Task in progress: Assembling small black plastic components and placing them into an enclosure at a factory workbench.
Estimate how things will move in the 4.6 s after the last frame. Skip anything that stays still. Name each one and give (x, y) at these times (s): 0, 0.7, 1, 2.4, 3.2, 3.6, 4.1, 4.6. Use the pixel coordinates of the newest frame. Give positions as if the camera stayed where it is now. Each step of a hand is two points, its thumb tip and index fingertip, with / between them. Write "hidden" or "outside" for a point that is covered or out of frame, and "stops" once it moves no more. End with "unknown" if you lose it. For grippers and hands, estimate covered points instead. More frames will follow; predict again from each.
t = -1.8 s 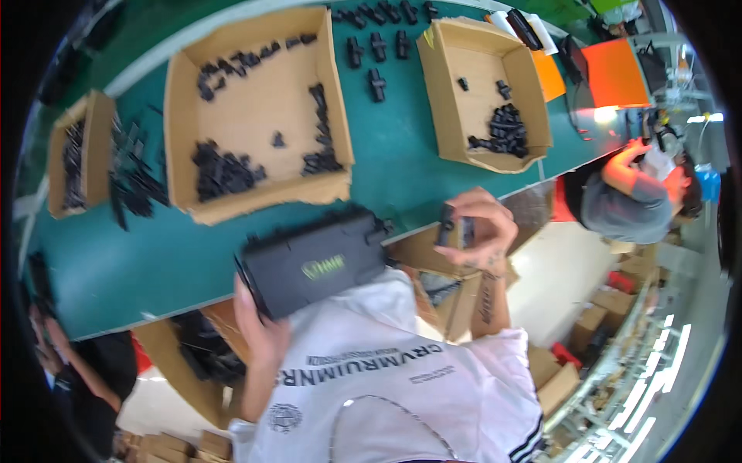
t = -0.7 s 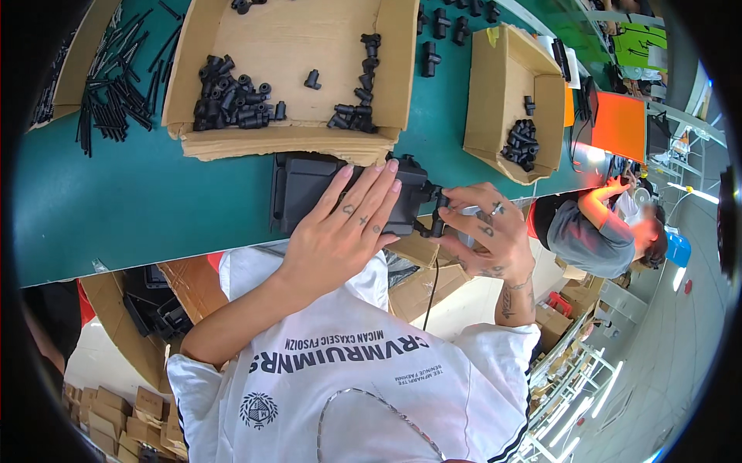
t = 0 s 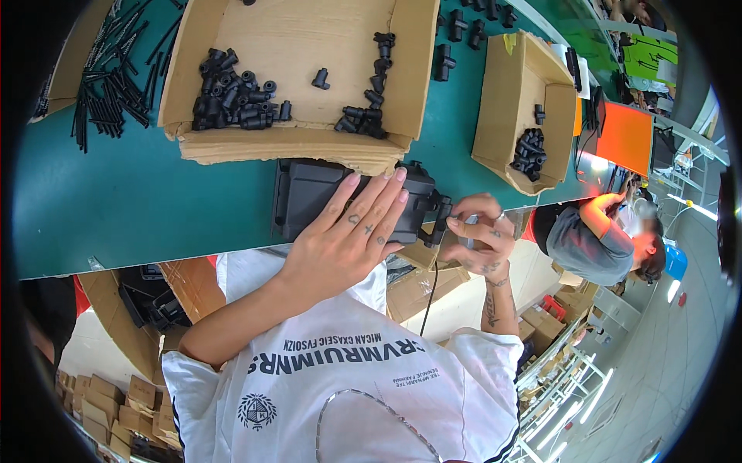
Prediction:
black enclosure with HME logo: (350, 201) (352, 201) (362, 212) hidden hidden hidden hidden hidden
black T-shaped plastic joint: hidden hidden hidden hidden hidden (530, 115) (558, 81) outside
small black plastic plug: hidden hidden hidden hidden hidden hidden (284, 94) outside
left hand: (392, 246)/(402, 192) (387, 247)/(401, 191) (389, 276)/(410, 248) (313, 137)/(319, 122) (283, 94)/(303, 88) (254, 104)/(260, 84) (269, 88)/(280, 81) outside
right hand: (438, 250)/(450, 222) (431, 238)/(445, 223) (421, 251)/(451, 202) outside (523, 100)/(523, 94) (525, 123)/(535, 116) (553, 93)/(560, 77) outside

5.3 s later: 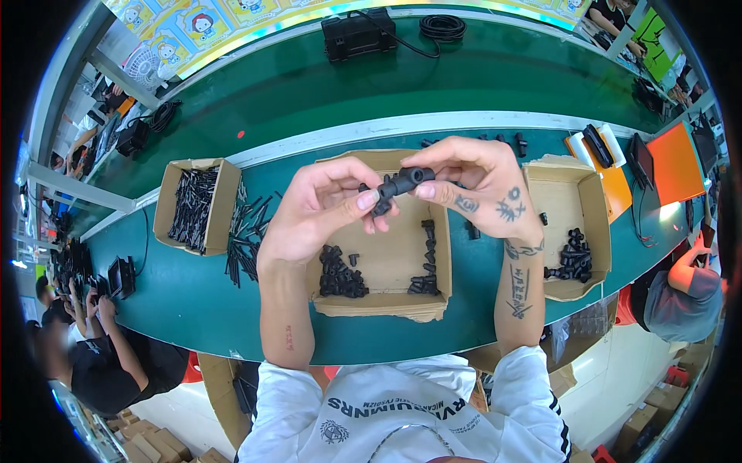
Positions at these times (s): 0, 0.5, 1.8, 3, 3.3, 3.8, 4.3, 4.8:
black T-shaped plastic joint: (409, 179) (408, 164) (383, 143) (399, 154) (411, 163) (378, 187) (374, 193) (470, 152)
small black plastic plug: (383, 194) (382, 182) (361, 163) (379, 171) (380, 191) hidden hidden hidden
left hand: (374, 200)/(382, 194) (385, 181)/(388, 162) (366, 156)/(366, 144) (381, 176)/(373, 158) (397, 197)/(396, 170) (362, 155)/(392, 174) (362, 159)/(390, 171) (403, 181)/(411, 182)
right hand: (418, 189)/(406, 163) (413, 177)/(408, 148) (388, 200)/(373, 176) (404, 174)/(429, 119) (407, 191)/(426, 116) (384, 218)/(381, 190) (382, 221)/(380, 191) (464, 173)/(485, 112)

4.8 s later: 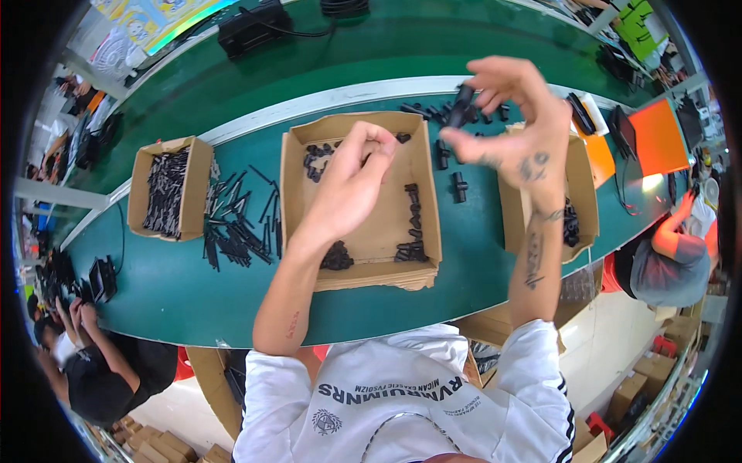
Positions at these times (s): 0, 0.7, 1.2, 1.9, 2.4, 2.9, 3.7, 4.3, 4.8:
black T-shaped plastic joint: (460, 106) (437, 149) (433, 149) stops
small black plastic plug: hidden (406, 194) (396, 192) (384, 154) (384, 173) (384, 188) (352, 261) (328, 315) (333, 317)
left hand: (386, 142)/(394, 144) (419, 205)/(405, 190) (416, 207)/(409, 192) (391, 161)/(390, 142) (405, 177)/(402, 183) (393, 194)/(393, 188) (381, 190)/(378, 187) (333, 316)/(330, 304) (336, 320)/(330, 311)
right hand: (452, 131)/(474, 68) (445, 169)/(437, 130) (434, 169)/(429, 126) (462, 183)/(467, 168) (563, 186)/(564, 177) (558, 199)/(559, 187) (384, 340)/(386, 323) (350, 333)/(343, 318) (351, 332)/(342, 319)

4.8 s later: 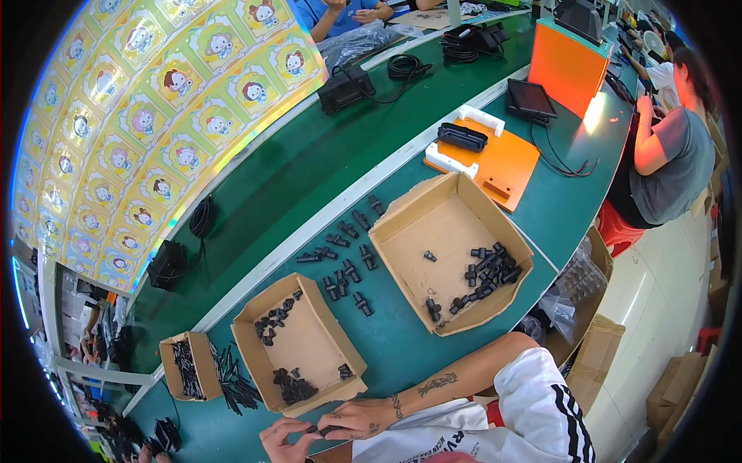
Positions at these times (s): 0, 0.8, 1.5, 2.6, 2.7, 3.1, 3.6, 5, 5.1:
black T-shaped plastic joint: (328, 431) (326, 425) (314, 426) (228, 306) (208, 310) (209, 305) (226, 292) (244, 311) (238, 311)
small black plastic plug: (311, 429) hidden hidden (217, 319) hidden hidden hidden hidden hidden
left hand: (315, 431)/(305, 426) (326, 433)/(314, 423) (319, 428)/(298, 422) (220, 317)/(215, 314) (203, 321)/(201, 322) (202, 316)/(207, 320) (217, 304)/(220, 301) (232, 317)/(229, 320) (225, 317)/(224, 321)
right hand: (331, 437)/(322, 430) (326, 430)/(318, 422) (318, 435)/(309, 424) (238, 270)/(272, 325) (248, 318)/(283, 327) (326, 344)/(325, 343) (330, 336)/(328, 333) (300, 350)/(280, 336) (285, 340)/(259, 320)

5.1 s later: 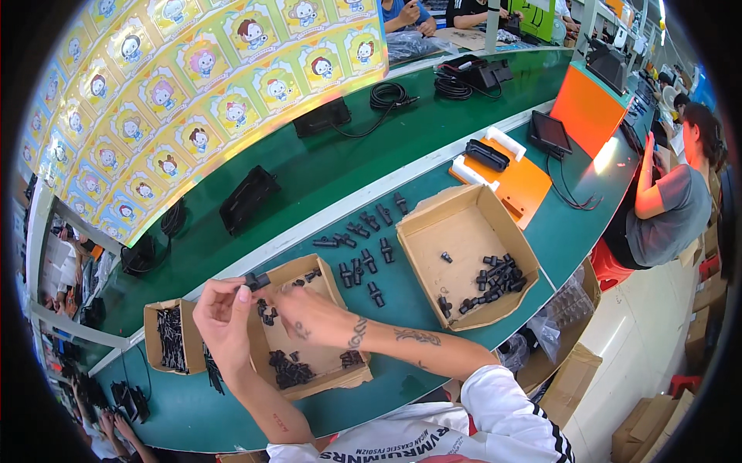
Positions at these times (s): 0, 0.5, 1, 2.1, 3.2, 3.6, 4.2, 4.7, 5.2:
black T-shaped plastic joint: (257, 281) (270, 292) (266, 285) (259, 324) (274, 295) (273, 330) (221, 302) (217, 293) (220, 293)
open black enclosure shell: (248, 199) (248, 199) (248, 199) (228, 212) (214, 419) stops
left hand: (243, 285)/(239, 290) (251, 292)/(245, 297) (258, 281)/(260, 277) (219, 239)/(214, 236) (234, 432)/(211, 431) (257, 365)/(239, 339) (223, 319)/(208, 304) (212, 306)/(200, 295) (215, 305)/(204, 293)
right hand: (292, 320)/(266, 296) (266, 303)/(244, 283) (264, 291)/(256, 272) (253, 332)/(250, 315) (274, 309)/(258, 287) (276, 338)/(258, 327) (280, 297)/(262, 281) (291, 303)/(292, 303) (292, 311)/(284, 304)

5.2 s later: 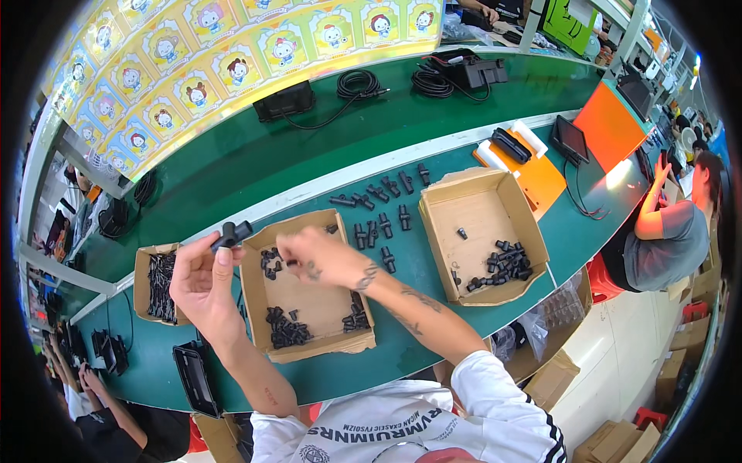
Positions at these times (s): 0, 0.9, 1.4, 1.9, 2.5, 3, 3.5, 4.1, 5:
black T-shaped plastic joint: (233, 234) (272, 232) (289, 233) (263, 264) (262, 265) (265, 270) (284, 266) (288, 267) (291, 280)
open black enclosure shell: (197, 377) (197, 377) (197, 377) (197, 377) (197, 377) (197, 377) (197, 377) (197, 377) (181, 383)
left hand: (225, 246)/(214, 232) (265, 243)/(255, 232) (276, 260)/(269, 243) (239, 237)/(258, 238) (238, 235)/(254, 234) (237, 241)/(250, 242) (266, 229)/(282, 236) (252, 242)/(285, 244) (195, 379)/(158, 369)
right hand: (298, 266)/(291, 258) (292, 239)/(293, 219) (285, 262)/(285, 206) (280, 292)/(255, 265) (276, 292)/(259, 271) (285, 299)/(268, 277) (294, 284)/(280, 261) (311, 288)/(284, 264) (308, 291)/(286, 266)

